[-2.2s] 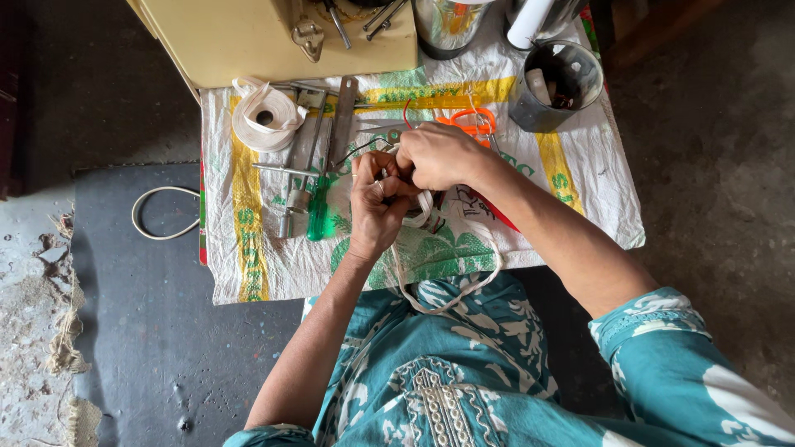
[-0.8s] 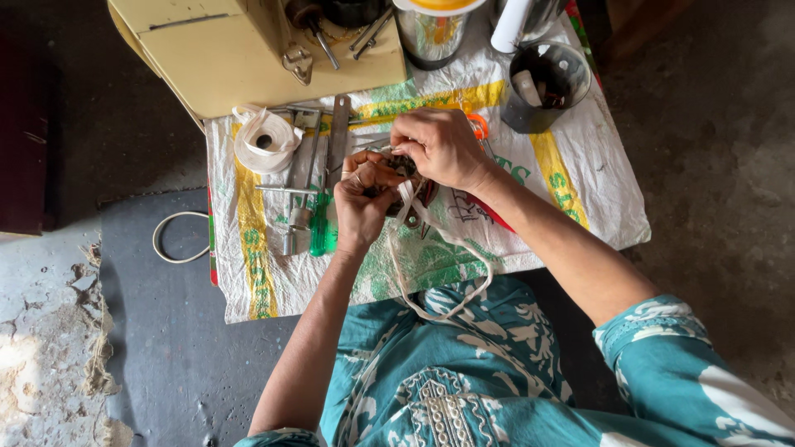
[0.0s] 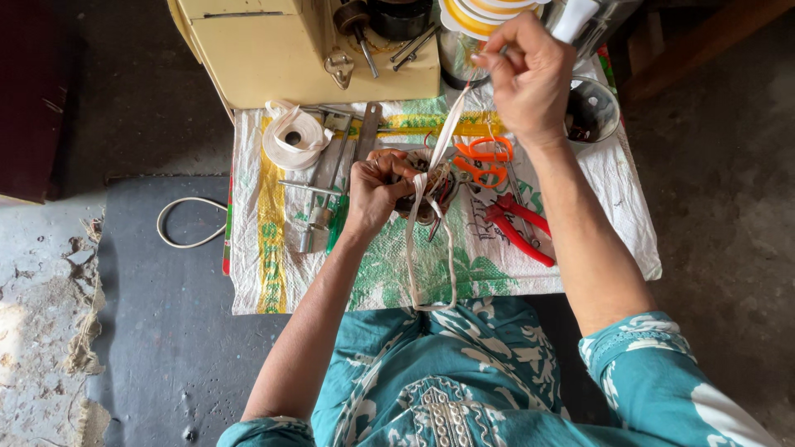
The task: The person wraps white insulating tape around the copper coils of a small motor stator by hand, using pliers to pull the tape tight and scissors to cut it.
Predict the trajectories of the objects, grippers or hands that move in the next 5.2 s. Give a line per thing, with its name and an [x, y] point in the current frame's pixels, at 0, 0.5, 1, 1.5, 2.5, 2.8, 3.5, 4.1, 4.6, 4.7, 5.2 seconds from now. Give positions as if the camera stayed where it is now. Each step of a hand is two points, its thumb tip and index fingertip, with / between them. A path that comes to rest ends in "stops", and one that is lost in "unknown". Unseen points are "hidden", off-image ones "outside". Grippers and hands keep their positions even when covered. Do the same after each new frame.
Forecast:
strip of white insulating tape: [435, 159] [435, 205] [413, 209] [418, 197] [436, 139] [446, 132] [425, 179] [427, 181] [432, 152] stops
right hand: [490, 42]/[491, 48] [436, 216]/[453, 207] [409, 241]/[409, 238] [447, 159]/[438, 150] [455, 64]/[460, 74] [503, 9]/[504, 22] [445, 159]/[423, 160] [423, 151]/[428, 148] [423, 120]/[432, 115] [425, 118]/[433, 116] [438, 166]/[448, 159]

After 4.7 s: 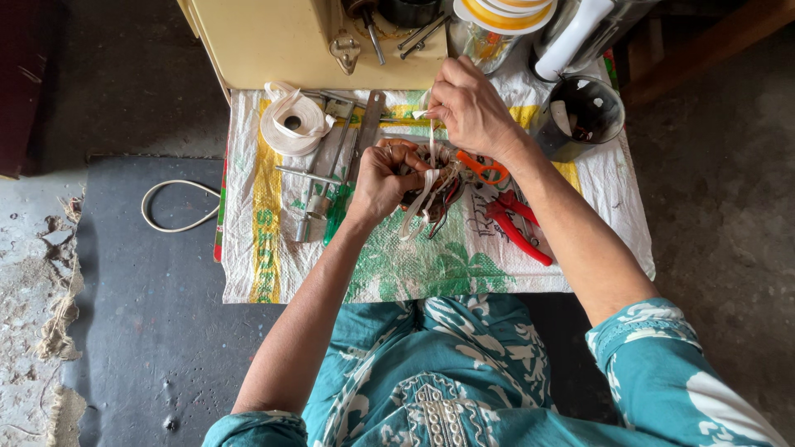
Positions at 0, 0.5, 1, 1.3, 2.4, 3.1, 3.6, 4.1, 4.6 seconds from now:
strip of white insulating tape: [432, 147] [434, 149] [436, 178] [440, 175] [443, 182] [441, 178] [433, 185] [442, 167] [431, 189]
right hand: [430, 111]/[440, 110] [445, 160]/[456, 153] [416, 211]/[445, 203] [434, 191]/[445, 197] [461, 218]/[462, 195] [448, 208]/[458, 195] [454, 214]/[446, 191] [435, 182]/[453, 174] [413, 253]/[424, 252]

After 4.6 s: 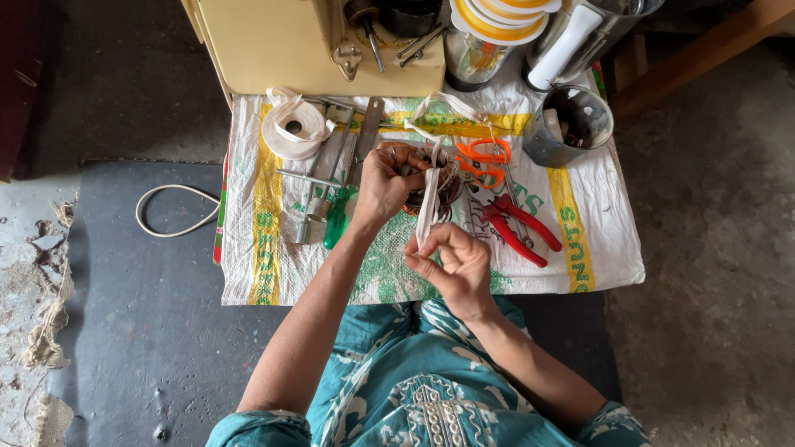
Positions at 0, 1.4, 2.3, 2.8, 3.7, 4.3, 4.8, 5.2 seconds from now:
strip of white insulating tape: [430, 192] [432, 164] [429, 184] [426, 183] [426, 179] [434, 153] [434, 147] [435, 141]
right hand: [412, 255]/[423, 254] [431, 119]/[444, 120] [423, 232]/[435, 231] [405, 223]/[418, 221] [443, 163]/[433, 158] [434, 127]/[441, 125] [434, 101]/[443, 103] [440, 72]/[449, 79]

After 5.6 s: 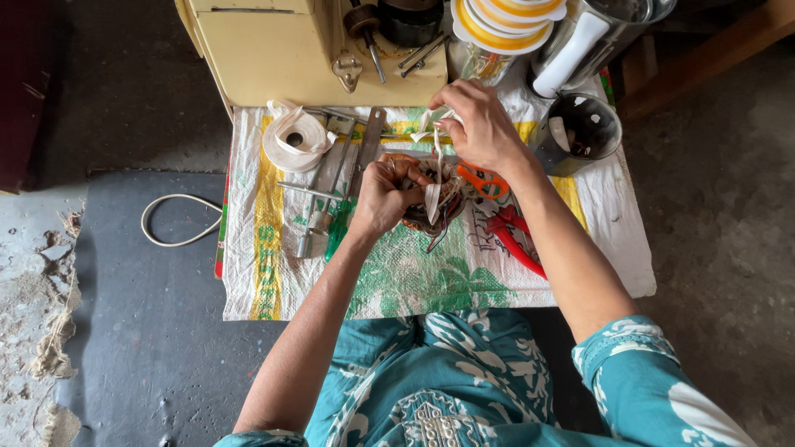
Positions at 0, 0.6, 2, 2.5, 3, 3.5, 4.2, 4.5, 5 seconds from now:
strip of white insulating tape: [439, 149] [431, 193] [430, 200] [430, 198] [426, 190] stops
right hand: [440, 123]/[436, 116] [454, 168]/[437, 170] [441, 187]/[426, 184] [436, 180]/[427, 173] [443, 215]/[448, 208] [454, 208]/[440, 195] [453, 210]/[436, 203] stops

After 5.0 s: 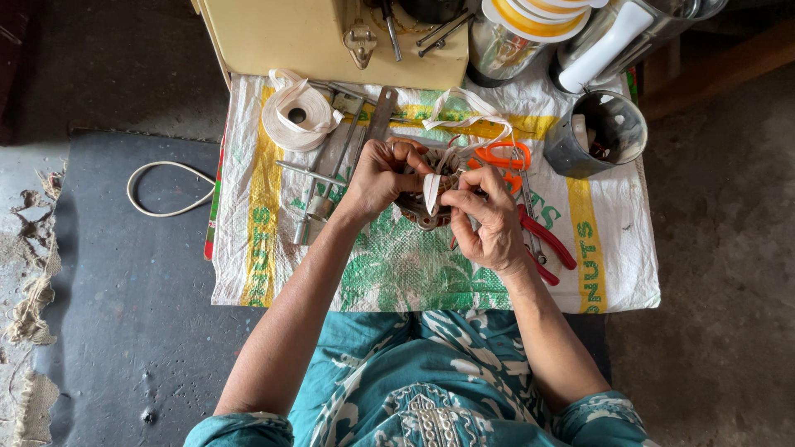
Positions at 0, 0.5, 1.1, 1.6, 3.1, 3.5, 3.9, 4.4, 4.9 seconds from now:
small motor stator with copper coils: [429, 189] [428, 189] [429, 197] [430, 196] [433, 196] [436, 195] [438, 200] [439, 208] [436, 211]
strip of white insulating tape: [432, 185] [431, 185] [429, 192] [427, 190] [435, 156] [440, 154] [436, 156] [439, 153] [430, 152]
left hand: [426, 189]/[427, 178] [428, 189]/[427, 179] [429, 195]/[427, 184] [428, 193]/[428, 183] [441, 195]/[433, 184] [441, 195]/[435, 184] [434, 202]/[435, 190] [438, 216]/[436, 205] [438, 223]/[437, 213]
right hand: [455, 207]/[444, 198] [438, 210]/[447, 197] [448, 173]/[433, 167] [453, 169]/[437, 169] [437, 133]/[446, 132] [442, 133]/[451, 132] [435, 132]/[444, 130] [453, 191]/[449, 181] [437, 195]/[429, 188]

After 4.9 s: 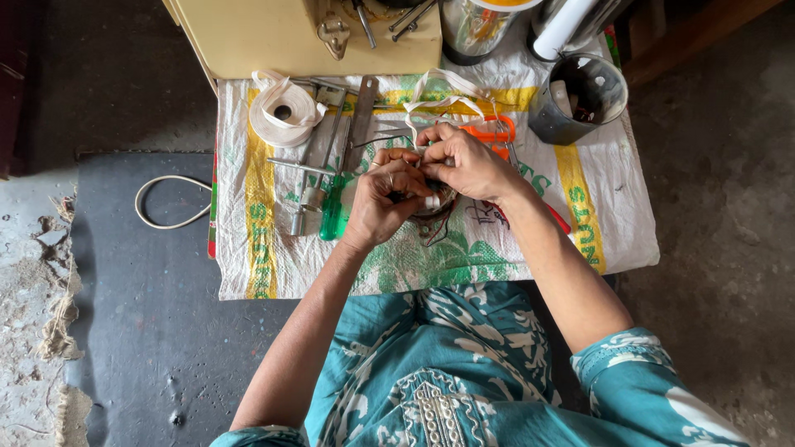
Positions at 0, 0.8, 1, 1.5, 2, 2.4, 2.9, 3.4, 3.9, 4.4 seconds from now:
strip of white insulating tape: [414, 137] [413, 140] [420, 141] [423, 143] [425, 143] [427, 141] stops
left hand: [427, 206]/[425, 195] [432, 207]/[429, 196] [432, 208]/[427, 195] [419, 209]/[427, 199] [418, 208]/[431, 199] [417, 212]/[436, 199] [435, 221]/[441, 200] [420, 216]/[436, 200] [429, 218]/[434, 197] [428, 219]/[434, 198]
right hand: [425, 178]/[418, 172] [418, 172]/[423, 172] [424, 167]/[430, 168] [419, 164]/[429, 163] [420, 162]/[434, 163] [422, 160]/[434, 164] [422, 160]/[433, 167] [428, 151]/[440, 167] stops

